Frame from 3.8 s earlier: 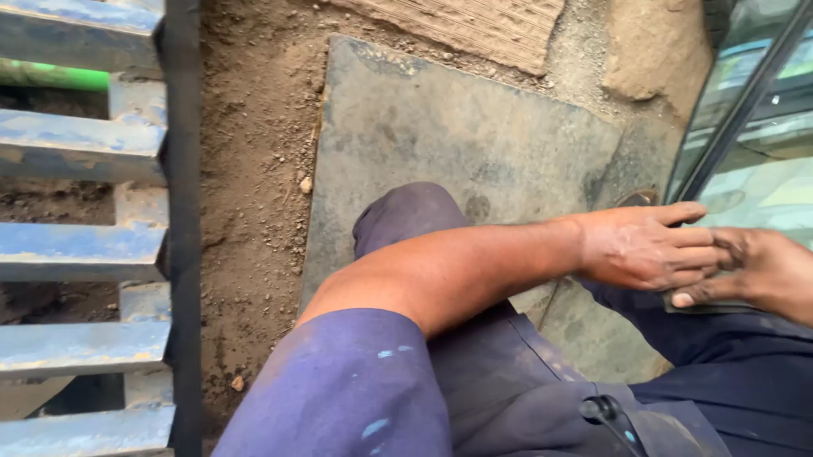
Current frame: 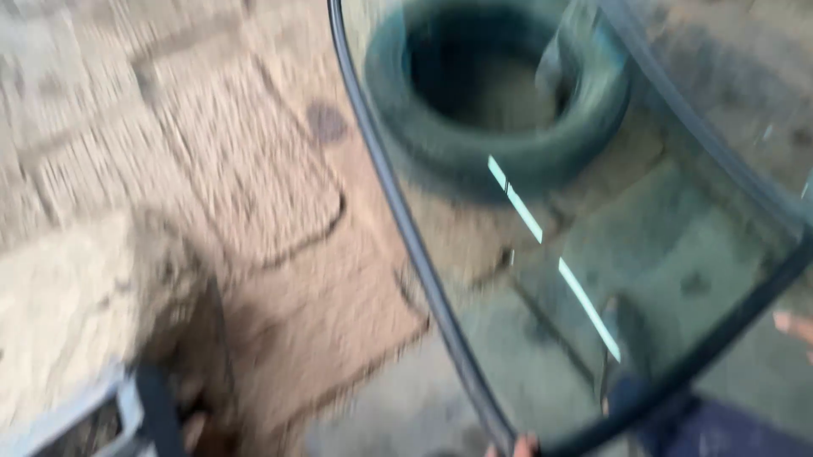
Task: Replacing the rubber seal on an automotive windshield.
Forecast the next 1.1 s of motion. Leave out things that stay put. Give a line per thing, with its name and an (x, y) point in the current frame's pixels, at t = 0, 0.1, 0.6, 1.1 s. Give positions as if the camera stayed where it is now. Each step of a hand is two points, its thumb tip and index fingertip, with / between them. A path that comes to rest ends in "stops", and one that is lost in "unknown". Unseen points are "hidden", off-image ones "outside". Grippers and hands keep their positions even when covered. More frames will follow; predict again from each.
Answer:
windshield glass: (578, 203) (587, 234) (603, 289) (599, 321)
black rubber windshield seal: (438, 305) (447, 337) (472, 372) (484, 385)
left hand: (523, 441)/(513, 435) (525, 441)/(528, 448) outside outside
right hand: (759, 320)/(745, 351) (743, 306)/(772, 323) (740, 334)/(749, 345) (733, 405)/(748, 387)

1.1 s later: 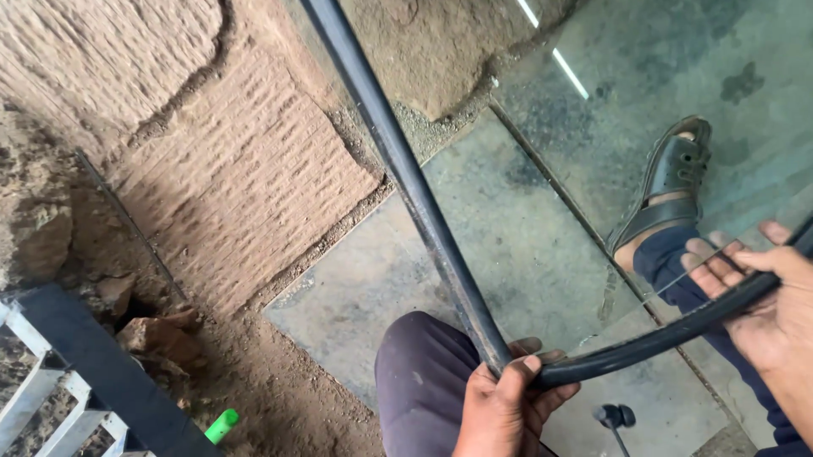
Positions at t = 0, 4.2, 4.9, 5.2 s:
windshield glass: (597, 165) (547, 28) (533, 113) (532, 135)
black rubber windshield seal: (445, 254) (363, 124) (390, 190) (383, 207)
left hand: (528, 358)/(533, 345) (450, 247)/(452, 254) (415, 234)/(453, 251) (395, 253)/(451, 256)
right hand: (745, 257)/(769, 230) (486, 247)/(455, 239) (436, 270)/(451, 280) (485, 311)/(484, 281)

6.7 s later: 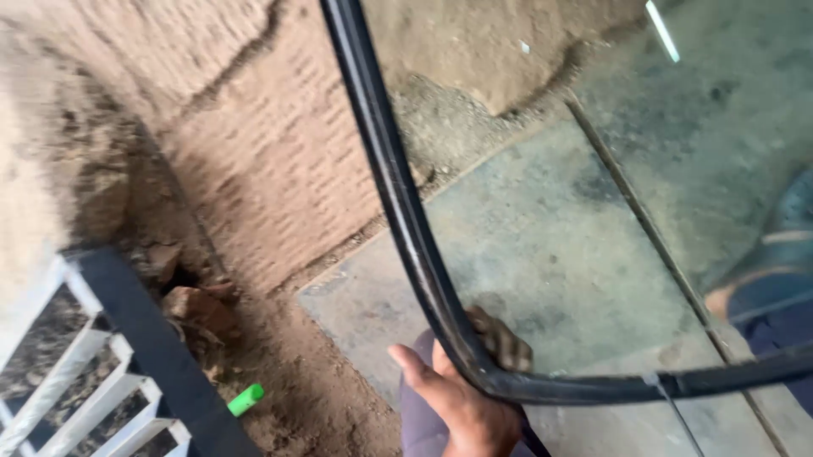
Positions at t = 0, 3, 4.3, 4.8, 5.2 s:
windshield glass: (597, 190) outside outside outside (535, 1)
black rubber windshield seal: (419, 254) (471, 239) (526, 224) (504, 216) (518, 218)
right hand: (398, 364)/(478, 332) outside outside outside outside

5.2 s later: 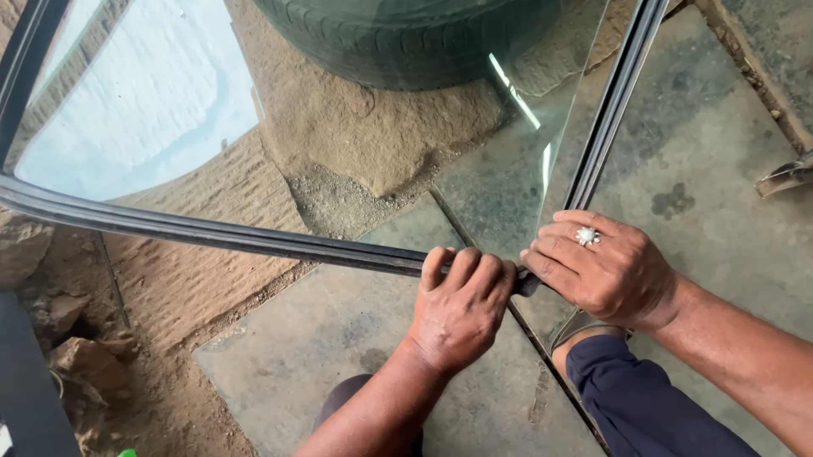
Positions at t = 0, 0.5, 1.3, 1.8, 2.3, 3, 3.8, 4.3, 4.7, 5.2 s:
windshield glass: (324, 114) (321, 121) (342, 146) (345, 150) (327, 136) (362, 151) (315, 87) outside outside outside
black rubber windshield seal: (324, 250) (323, 251) (340, 253) (343, 246) (329, 246) (356, 243) (320, 249) (309, 246) (326, 239) (341, 248)
left hand: (501, 293)/(508, 262) (511, 288)/(518, 259) (507, 286)/(514, 270) (510, 289)/(511, 252) (507, 280)/(515, 268) (513, 281)/(519, 268) (514, 293)/(521, 272) (497, 296)/(470, 292) (484, 246)/(484, 265) (488, 242)/(478, 272)
right hand: (542, 263)/(530, 249) (538, 260)/(530, 251) (543, 261)/(529, 251) (541, 256)/(530, 245) (546, 263)/(535, 250) (533, 266)/(529, 253) (530, 256)/(530, 261) (524, 250)/(521, 256) (513, 243)/(524, 252) (521, 226)/(528, 236)

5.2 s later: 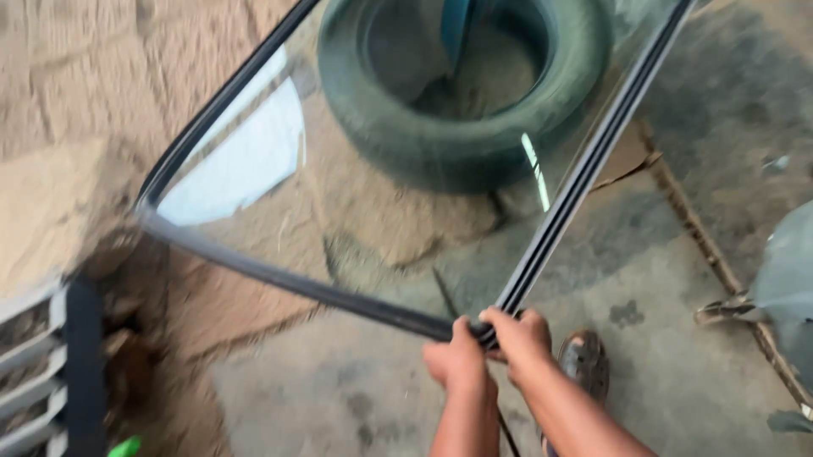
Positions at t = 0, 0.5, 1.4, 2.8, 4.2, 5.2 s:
windshield glass: (419, 133) (413, 137) (384, 192) (385, 192) (389, 201) (405, 224)
black rubber windshield seal: (356, 305) (351, 306) (345, 323) (353, 308) (363, 316) (377, 324)
left hand: (462, 320)/(452, 342) (464, 318)/(460, 337) (468, 324)/(464, 328) (473, 323)/(474, 335) (489, 324)/(489, 334) (487, 329)/(483, 330)
right hand: (484, 313)/(489, 321) (493, 317)/(504, 330) (509, 333)/(514, 331) (499, 292)/(511, 293) (510, 318)/(516, 317) (519, 323)/(515, 325)

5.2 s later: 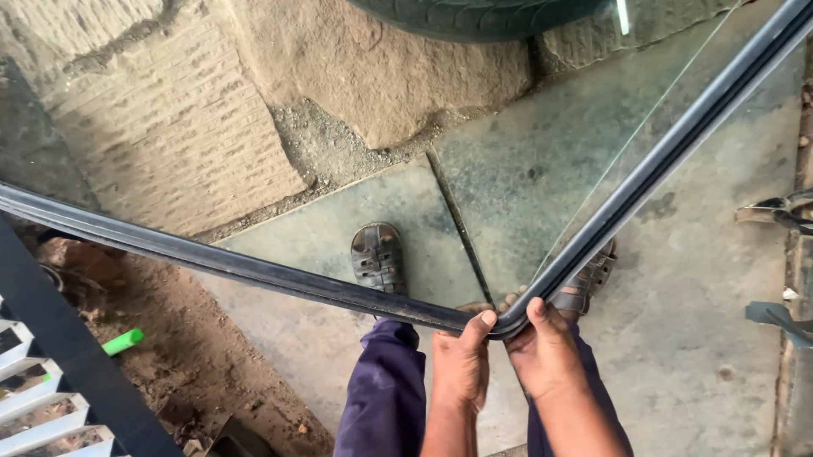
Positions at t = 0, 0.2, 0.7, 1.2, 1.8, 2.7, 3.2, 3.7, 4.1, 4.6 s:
windshield glass: (381, 133) (375, 131) (361, 120) (376, 139) (383, 132) (396, 161) (385, 149) (388, 153) (405, 165) (409, 186)
black rubber windshield seal: (349, 297) (347, 289) (337, 288) (357, 309) (358, 314) (376, 313) (362, 307) (371, 317) (380, 322) (389, 328)
left hand: (489, 317)/(484, 311) (488, 316)/(483, 312) (495, 313)/(493, 316) (511, 315)/(517, 326) (519, 333)/(512, 330) (517, 326)/(512, 317) (517, 321)/(516, 321) (525, 324)/(534, 325) (533, 326)/(536, 331) (530, 336)/(531, 331)
right hand: (531, 306)/(524, 291) (526, 296)/(524, 294) (521, 313)/(532, 307) (537, 315)/(542, 312) (548, 335)/(552, 319) (545, 325)/(542, 318) (541, 299)/(550, 302) (561, 314)/(562, 303) (567, 318)/(569, 302) (568, 325)/(550, 312)

